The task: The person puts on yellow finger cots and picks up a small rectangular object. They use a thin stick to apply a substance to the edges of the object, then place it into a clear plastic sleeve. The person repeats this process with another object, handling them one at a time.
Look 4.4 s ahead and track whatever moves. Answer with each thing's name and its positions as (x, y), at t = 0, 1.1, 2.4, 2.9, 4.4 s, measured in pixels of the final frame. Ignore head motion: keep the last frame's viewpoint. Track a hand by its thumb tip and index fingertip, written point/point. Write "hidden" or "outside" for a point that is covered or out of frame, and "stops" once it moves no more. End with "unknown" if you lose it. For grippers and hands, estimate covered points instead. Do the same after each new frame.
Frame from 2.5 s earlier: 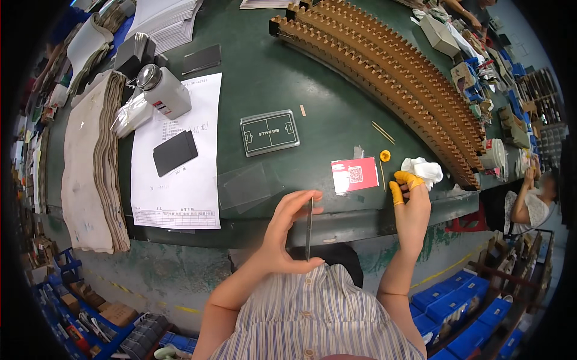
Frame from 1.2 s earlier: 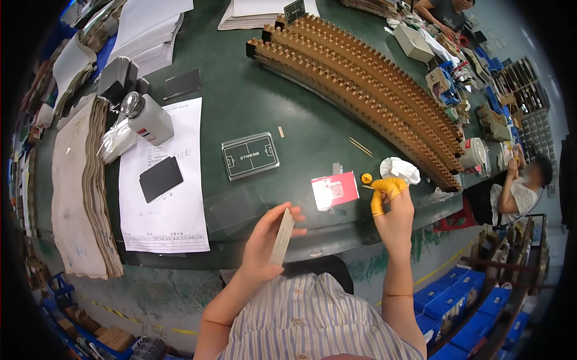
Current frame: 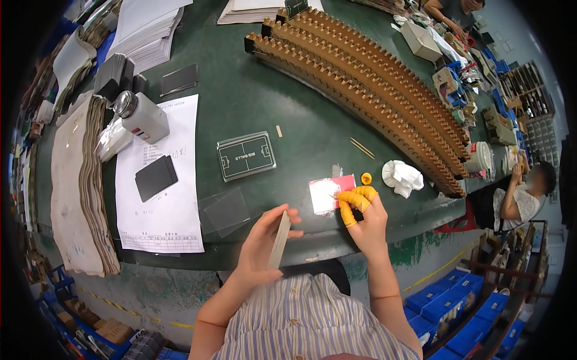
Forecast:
wooden toothpick: (337, 197) (306, 254) stops
left hand: (282, 275)/(283, 204) (296, 270)/(287, 208) (297, 270)/(289, 208) stops
right hand: (343, 204)/(343, 196) (308, 255)/(312, 248) stops

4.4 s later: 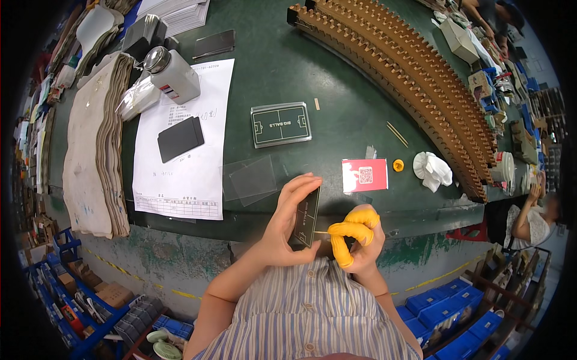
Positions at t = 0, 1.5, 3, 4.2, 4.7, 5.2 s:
wooden toothpick: (325, 232) (364, 181) (326, 232) (365, 189) (326, 227) (326, 230)
left hand: (317, 245)/(318, 182) (321, 244)/(305, 171) (319, 243)/(315, 178) unknown
right hand: (331, 233)/(335, 228) (368, 190)/(372, 182) (332, 235)/(336, 229) (368, 199)/(375, 192) (330, 231)/(337, 224) (332, 233)/(338, 225)

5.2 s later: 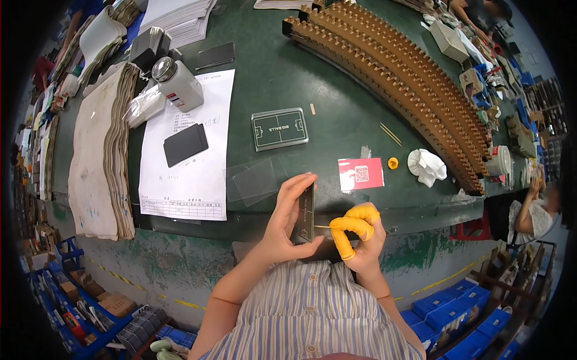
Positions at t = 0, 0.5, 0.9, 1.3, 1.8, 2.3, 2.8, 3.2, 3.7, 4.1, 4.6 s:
green metal card with soccer pitch print: (306, 213) (306, 212) (317, 216) (322, 216) (325, 219) (322, 217) (326, 213) stops
wooden toothpick: (326, 227) (333, 232) (346, 236) (356, 230) (359, 234) (363, 243) hidden hidden hidden (377, 199) (346, 238)
right hand: (332, 230)/(337, 221) (334, 234)/(340, 225) (346, 241)/(353, 227) (354, 233)/(355, 221) (359, 236)/(358, 226) (359, 246)/(361, 234) (379, 231)/(369, 222) (376, 233)/(364, 220) (377, 233)/(371, 219) (383, 215)/(366, 200) (348, 234)/(343, 226)

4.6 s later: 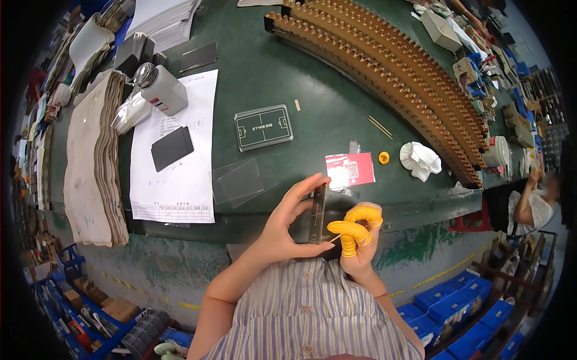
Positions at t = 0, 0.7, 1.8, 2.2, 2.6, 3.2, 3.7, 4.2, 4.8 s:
green metal card with soccer pitch print: (318, 213) (318, 215) (307, 198) stops
wooden toothpick: (336, 238) (333, 241) (349, 176) (357, 181) (328, 222) (325, 219) stops
left hand: (329, 248)/(318, 175) (330, 248)/(319, 176) (323, 226)/(298, 161) (323, 228)/(302, 160) (322, 227)/(306, 162) (321, 226)/(308, 164) stops
right hand: (338, 234)/(332, 225) (332, 238)/(326, 230) (355, 185)/(360, 175) (359, 188)/(365, 181) (333, 222)/(338, 214) (329, 220)/(333, 212) (329, 220)/(333, 212) unknown

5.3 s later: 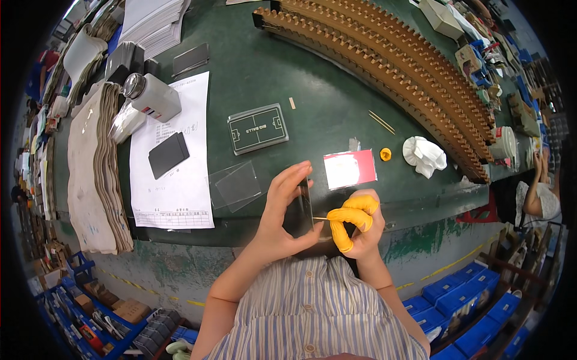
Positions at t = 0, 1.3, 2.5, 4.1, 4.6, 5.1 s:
wooden toothpick: (325, 219) (324, 221) (349, 173) (323, 220) stops
right hand: (330, 220)/(334, 213) (331, 222)/(334, 214) (357, 183)/(361, 175) (331, 223)/(335, 214) stops

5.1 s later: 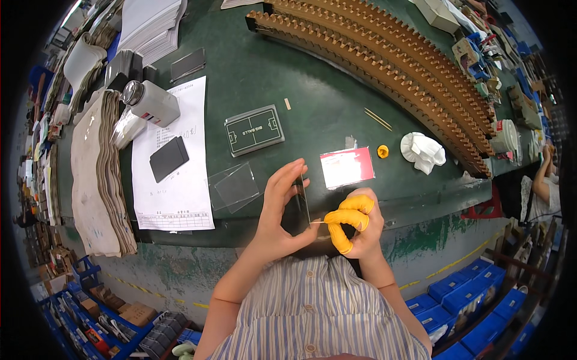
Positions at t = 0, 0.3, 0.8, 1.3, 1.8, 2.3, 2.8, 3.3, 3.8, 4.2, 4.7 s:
green metal card with soccer pitch print: (304, 200) (299, 200) (291, 201) (278, 184) (294, 198) (280, 201) (284, 204) (289, 206) (284, 209) stops
wooden toothpick: (321, 222) (320, 221) (362, 174) (369, 173) (377, 173) stops
craft knife with yellowish metal handle: hidden hidden hidden hidden hidden hidden (504, 54) (459, 176) (439, 175) stops
right hand: (329, 222)/(331, 215) (328, 223)/(330, 214) (364, 180)/(372, 175) (365, 182)/(375, 171) (466, 188)/(470, 186) (490, 61)/(496, 57) (525, 72)/(520, 65) (459, 181)/(458, 169) (433, 190)/(448, 168) (450, 193)/(454, 187) (454, 196)/(459, 185)

